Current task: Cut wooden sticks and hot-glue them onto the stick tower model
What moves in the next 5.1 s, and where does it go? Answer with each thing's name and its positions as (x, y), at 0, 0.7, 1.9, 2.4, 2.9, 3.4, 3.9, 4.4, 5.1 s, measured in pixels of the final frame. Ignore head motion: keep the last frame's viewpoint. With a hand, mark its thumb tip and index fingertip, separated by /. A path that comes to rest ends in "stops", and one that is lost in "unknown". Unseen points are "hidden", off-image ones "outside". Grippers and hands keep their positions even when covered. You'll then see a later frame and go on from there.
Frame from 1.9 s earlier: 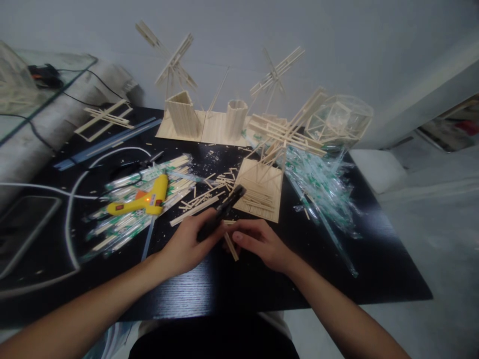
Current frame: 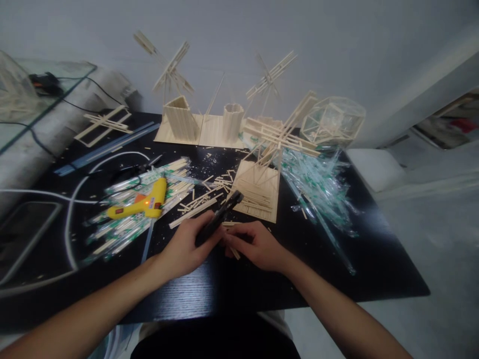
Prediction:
black cutting pliers: (220, 216) (215, 208) (195, 196) (198, 197) (105, 173) (104, 181) stops
yellow hot glue gun: (150, 202) (150, 202) (150, 202) (150, 202) (150, 202) (150, 202) (151, 200) (144, 195) (147, 171)
small bunch of cut wooden sticks: (232, 246) (230, 235) (252, 202) (250, 202) stops
left hand: (223, 229)/(218, 236) (223, 223)/(218, 228) (211, 209)/(207, 217) (210, 209)/(206, 213) (122, 182)/(85, 179) (120, 187)/(88, 186) (139, 207)/(143, 192) (139, 208)/(139, 191) (156, 172)/(167, 187)
right hand: (222, 237)/(226, 255) (222, 233)/(223, 241) (254, 204)/(252, 204) (255, 204)/(255, 208) (256, 206)/(252, 207) (257, 205)/(253, 208) (260, 207)/(256, 209) (260, 207)/(257, 211) (258, 208)/(250, 204)

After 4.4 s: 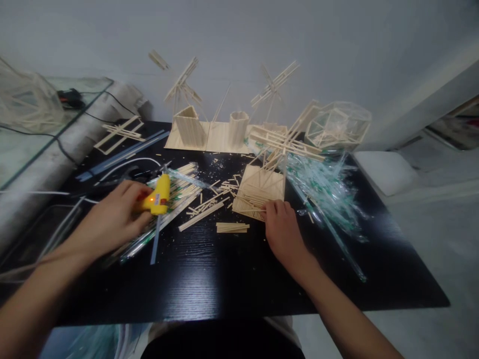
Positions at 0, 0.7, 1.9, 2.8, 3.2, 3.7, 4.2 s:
yellow hot glue gun: (156, 198) (162, 177) (170, 193) (183, 198) (187, 199) (195, 207) (197, 214)
small bunch of cut wooden sticks: (254, 205) (254, 203) (265, 199) stops
short wooden stick: hidden hidden (251, 227) (252, 225) (258, 209) (252, 208) (252, 213)
left hand: (151, 211)/(151, 195) (169, 177)/(178, 192) (178, 193)/(192, 205) (196, 205)/(199, 211) (200, 205)/(203, 215) (203, 213)/(204, 219) (203, 220)/(200, 225)
right hand: (266, 211)/(264, 215) (264, 212)/(257, 208) (339, 175)/(353, 163) (255, 228)/(249, 224) (272, 219)/(260, 214) (253, 210)/(253, 202) (251, 217)/(250, 198)

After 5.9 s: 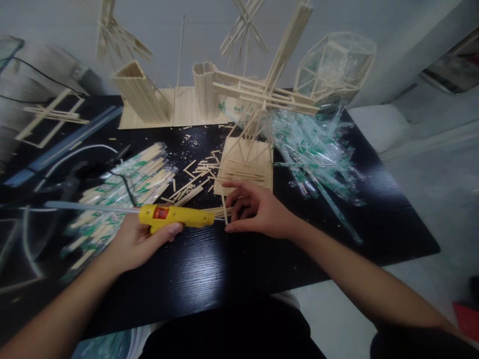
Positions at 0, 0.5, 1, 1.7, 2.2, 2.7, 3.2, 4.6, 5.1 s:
yellow hot glue gun: (169, 216) (167, 211) (163, 208) (157, 201) (155, 189) (171, 192) (160, 196) stops
short wooden stick: (225, 205) (224, 210) (222, 212) (223, 214) (246, 178) (252, 174) (248, 179) (221, 210) (221, 212)
left hand: (180, 224)/(173, 237) (177, 219)/(173, 228) (173, 214)/(171, 225) (171, 207)/(170, 216) (161, 196)/(156, 187) (183, 191)/(186, 186) (212, 181)/(216, 184) (223, 207)/(222, 205) (223, 208)/(224, 203)
right hand: (227, 234)/(220, 186) (228, 237)/(218, 189) (228, 241)/(216, 192) (230, 244)/(216, 193) (243, 205)/(245, 161) (243, 197)/(250, 159) (235, 205)/(245, 164) (225, 232)/(221, 190) (226, 232)/(220, 191)

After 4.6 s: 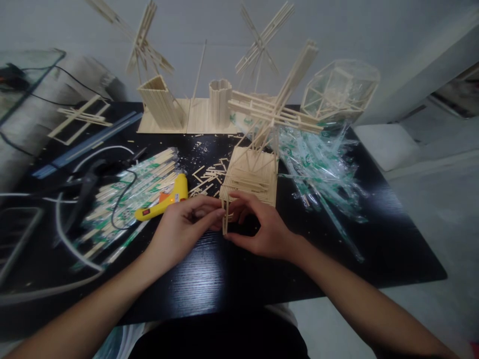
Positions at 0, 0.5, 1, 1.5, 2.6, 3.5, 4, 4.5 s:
short wooden stick: (227, 214) (226, 216) (226, 218) (222, 228) (232, 263) (229, 242) (228, 236) (225, 231)
short wooden stick: (224, 216) (224, 217) (225, 219) (220, 229) (232, 265) (229, 243) (228, 237) (225, 233)
left hand: (228, 212)/(227, 210) (228, 213)/(229, 209) (231, 214)/(230, 210) (220, 206)/(217, 205) (211, 268)/(213, 275) (214, 247)/(220, 242) (215, 242)/(217, 241) (212, 238)/(216, 236)
right hand: (228, 236)/(227, 196) (228, 237)/(227, 196) (228, 237)/(226, 199) (228, 246)/(216, 205) (248, 266)/(253, 268) (235, 246)/(242, 251) (250, 228)/(252, 231) (256, 222)/(257, 228)

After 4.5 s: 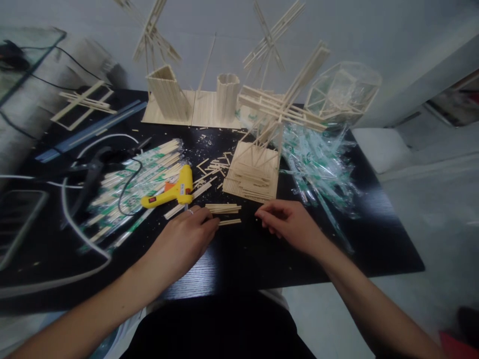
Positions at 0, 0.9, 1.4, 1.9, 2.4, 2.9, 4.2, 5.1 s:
left hand: (215, 226)/(219, 226) (211, 227)/(219, 227) (209, 227)/(218, 228) (211, 227)/(220, 228) (211, 228)/(220, 228) (213, 227)/(220, 226) (216, 227)/(215, 238) (215, 227)/(217, 236)
right hand: (258, 213)/(258, 219) (254, 212)/(250, 220) (256, 218)/(257, 222) (255, 217)/(265, 215) (252, 220)/(261, 220) (243, 224)/(239, 220) (225, 224)/(227, 229) (234, 225)/(235, 228)

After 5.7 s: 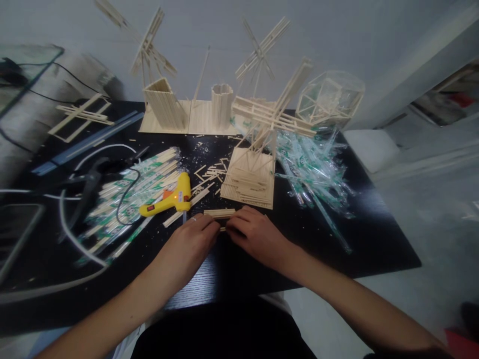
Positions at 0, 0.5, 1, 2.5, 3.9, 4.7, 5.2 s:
left hand: (215, 233)/(217, 240) (216, 232)/(219, 239) (215, 233)/(217, 239) (212, 231)/(213, 232) (195, 212)/(184, 231) (155, 263)/(153, 283) unknown
right hand: (227, 230)/(229, 234) (236, 229)/(236, 232) (227, 230)/(229, 235) (247, 238)/(240, 237) (231, 229)/(229, 228) (219, 233)/(214, 231) (227, 234)/(224, 231)

